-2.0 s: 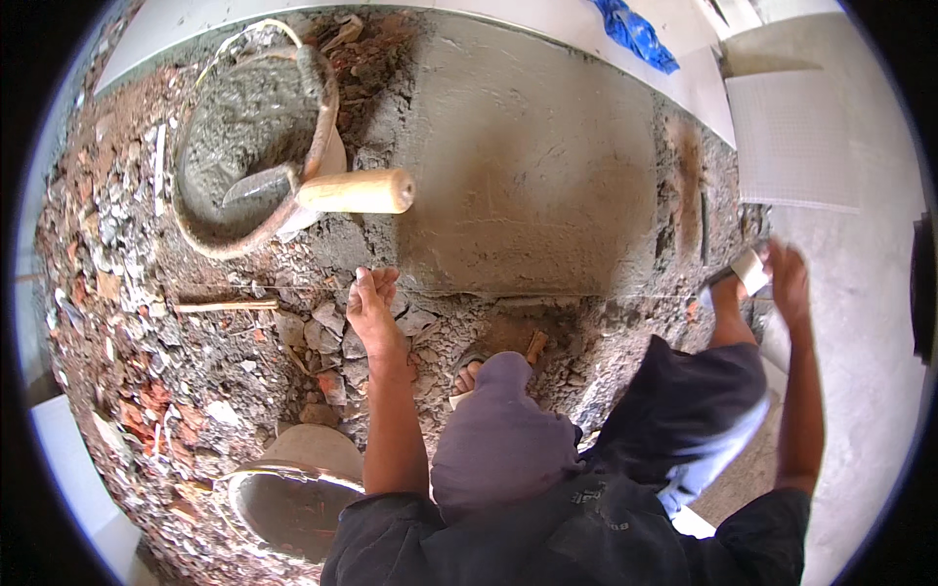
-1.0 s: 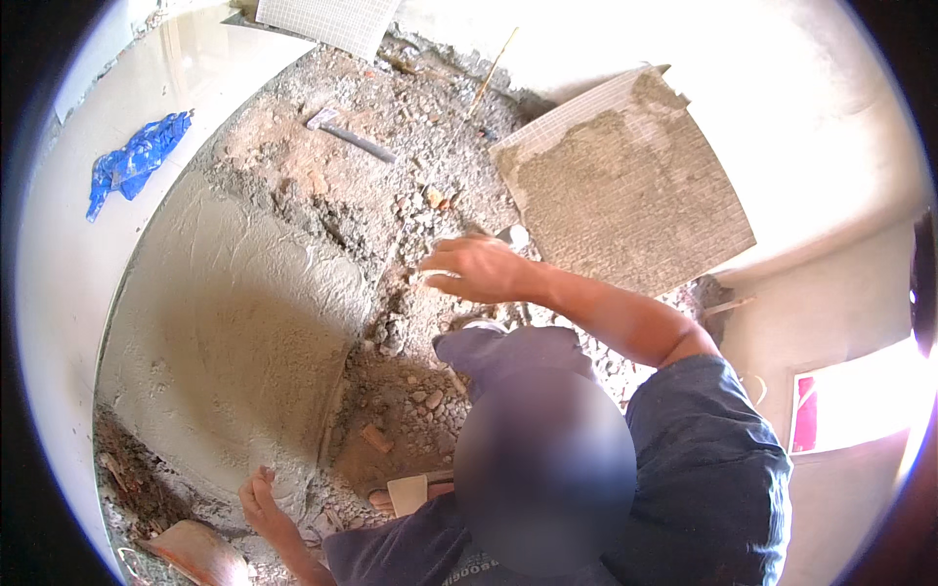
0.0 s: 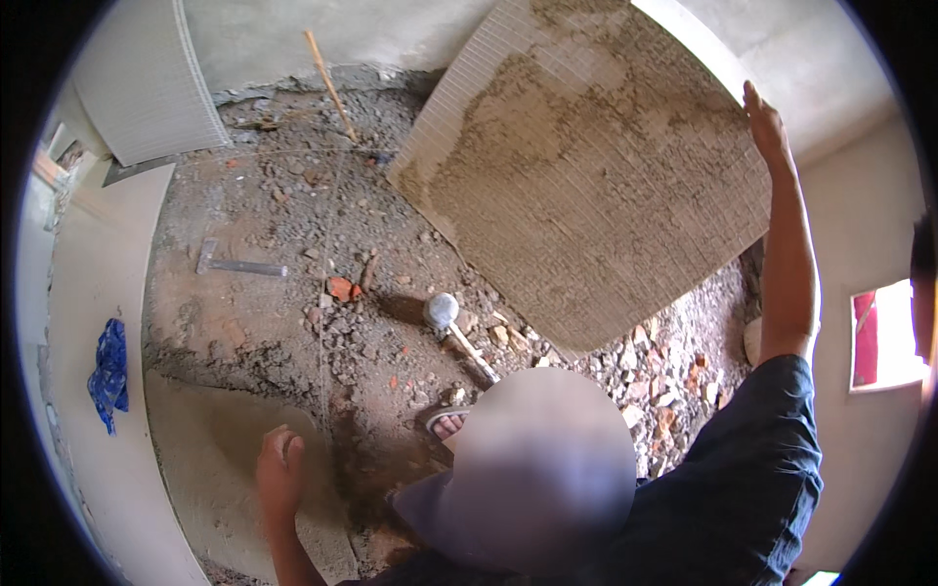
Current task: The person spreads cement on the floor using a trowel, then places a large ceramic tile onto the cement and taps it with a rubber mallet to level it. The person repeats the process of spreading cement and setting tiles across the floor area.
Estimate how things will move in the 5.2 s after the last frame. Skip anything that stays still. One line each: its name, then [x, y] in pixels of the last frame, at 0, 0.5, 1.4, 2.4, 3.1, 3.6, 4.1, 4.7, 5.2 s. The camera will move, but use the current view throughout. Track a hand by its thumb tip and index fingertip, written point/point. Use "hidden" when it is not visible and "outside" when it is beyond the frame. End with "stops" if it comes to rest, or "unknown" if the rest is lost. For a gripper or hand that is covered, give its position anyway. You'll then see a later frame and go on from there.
left hand: [292, 448]/[286, 438] [299, 462]/[290, 456] [300, 463]/[291, 455] [303, 460]/[294, 456] [301, 464]/[292, 460] [300, 471]/[292, 465] [305, 468]/[296, 461] stops
right hand: [745, 82]/[745, 95] [768, 44]/[772, 52] [783, 72]/[785, 72] [584, 275]/[586, 259] [523, 380]/[524, 371] [503, 404]/[508, 392] [502, 407]/[506, 396] [501, 398]/[509, 386] [567, 316]/[563, 295]

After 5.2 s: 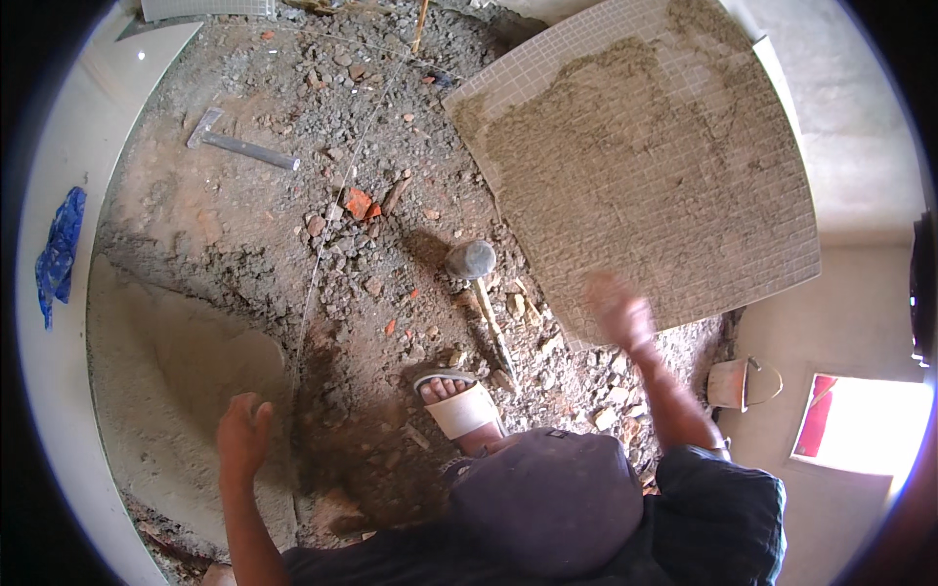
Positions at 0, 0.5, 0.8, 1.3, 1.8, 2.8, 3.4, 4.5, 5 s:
large cream ceramic tile: [642, 168] [642, 168] [642, 168] [642, 168] [638, 194] [706, 169] [505, 225] [431, 203] [412, 190]
left hand: [264, 409]/[252, 400] [258, 412]/[247, 405] [255, 411]/[247, 402] [251, 409]/[241, 402] [260, 404]/[250, 396] [767, 322]/[714, 298] [791, 490]/[750, 414] [528, 555]/[482, 575] unknown
right hand: [597, 304]/[598, 282] [814, 157]/[811, 177] [810, 154]/[807, 167] [804, 162]/[804, 163] [806, 156]/[808, 172] [860, 203]/[855, 202] [689, 272]/[610, 255] [531, 243]/[534, 262] [587, 237]/[567, 237]

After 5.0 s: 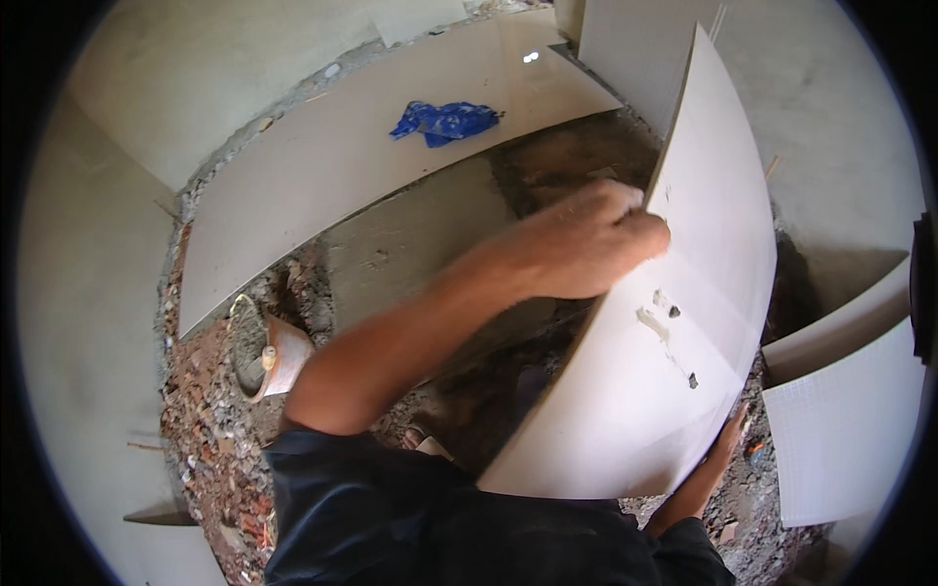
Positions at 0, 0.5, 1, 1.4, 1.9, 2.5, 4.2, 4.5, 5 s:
large cream ceramic tile: [682, 308] [610, 180] [507, 230] [476, 254] [473, 212] [462, 199] [465, 293] stops
left hand: [654, 249]/[651, 244] [365, 131]/[367, 161] [346, 343]/[355, 359] [321, 374]/[334, 387] [311, 374]/[327, 383] [310, 371]/[326, 380] [334, 328]/[351, 351] [332, 334]/[350, 361] [329, 332]/[347, 358]
right hand: [745, 410]/[733, 414] [827, 315]/[815, 323] [704, 282]/[712, 289] [645, 308]/[637, 319] [480, 132]/[513, 78] [681, 71]/[713, 80] [577, 229]/[597, 242] stops

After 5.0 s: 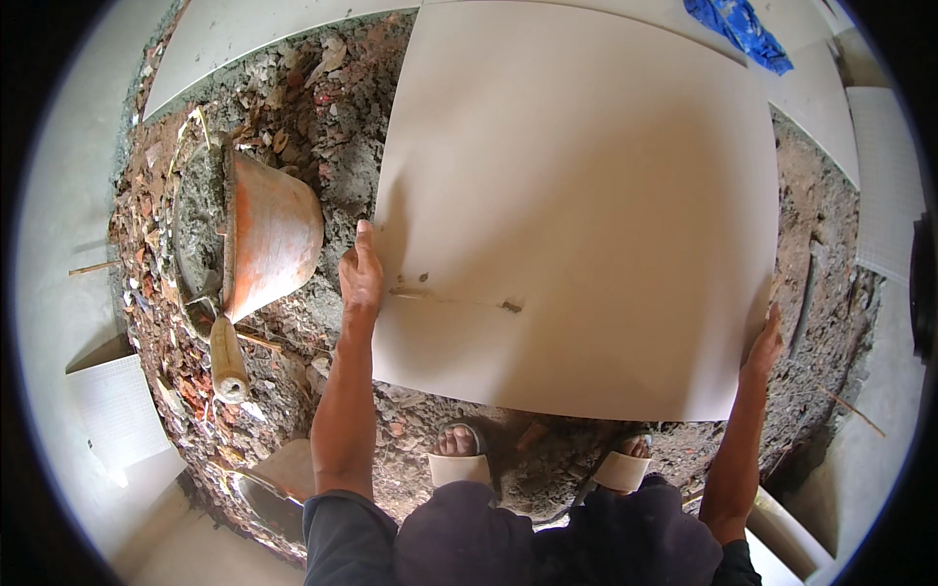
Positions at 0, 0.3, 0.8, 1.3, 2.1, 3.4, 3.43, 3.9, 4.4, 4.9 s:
large cream ceramic tile: [579, 217] [576, 217] [565, 212] [560, 216] [564, 201] stops
rubber mallet with wooden handle: hidden hidden hidden hidden hidden [704, 498] [704, 498] [690, 493] [820, 245] [702, 138]
left hand: [361, 221]/[376, 263] [375, 228]/[376, 262] [363, 220]/[368, 254] [360, 228]/[365, 257] [364, 214]/[341, 228] [568, 169]/[554, 139] [558, 175]/[545, 150] [542, 237]/[532, 177] [602, 173]/[562, 111] unknown
right hand: [776, 310]/[765, 307] [768, 309]/[758, 308] [751, 298]/[737, 328] [747, 306]/[732, 338] [765, 297]/[764, 310] [765, 444]/[770, 440] [756, 461]/[756, 462] [648, 511]/[645, 516] [762, 293]/[760, 286] [709, 207]/[713, 204]

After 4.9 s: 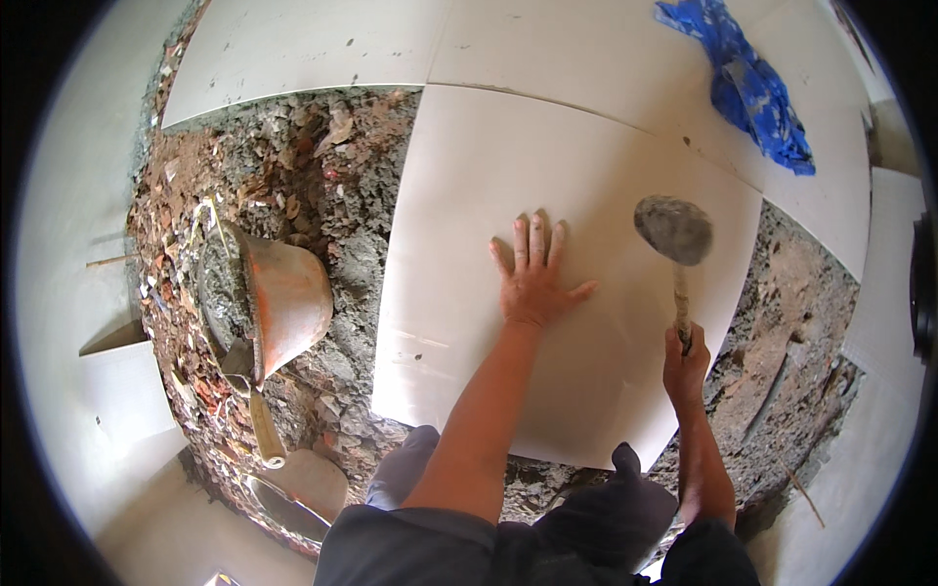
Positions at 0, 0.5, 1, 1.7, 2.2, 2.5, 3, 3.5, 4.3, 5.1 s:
rubber mallet with wooden handle: [680, 275] [665, 226] [616, 189] [539, 127] [537, 136] [539, 125] [580, 166] [709, 277] [744, 318] [661, 412]
right hand: [674, 330]/[681, 324] [648, 276]/[658, 274] [611, 243]/[625, 241] [580, 214]/[599, 220] [578, 207]/[601, 214] [581, 210]/[604, 219] [613, 231]/[631, 237] [685, 314]/[692, 316] [703, 351]/[703, 362] [641, 431]/[660, 431]

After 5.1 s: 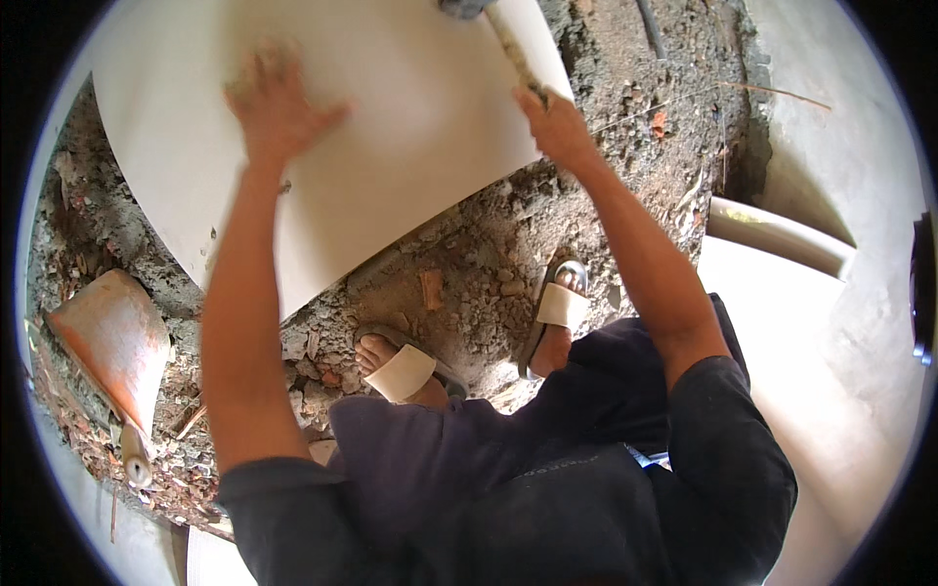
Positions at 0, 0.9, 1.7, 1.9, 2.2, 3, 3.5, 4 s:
rubber mallet with wooden handle: [501, 32] [467, 54] outside outside outside hidden outside outside
left hand: [334, 97]/[286, 38] [356, 132]/[312, 61] [375, 53]/outside [375, 49]/outside [375, 42]/outside stops
right hand: [515, 82]/[549, 86] [487, 128]/[506, 131] outside outside outside outside outside outside

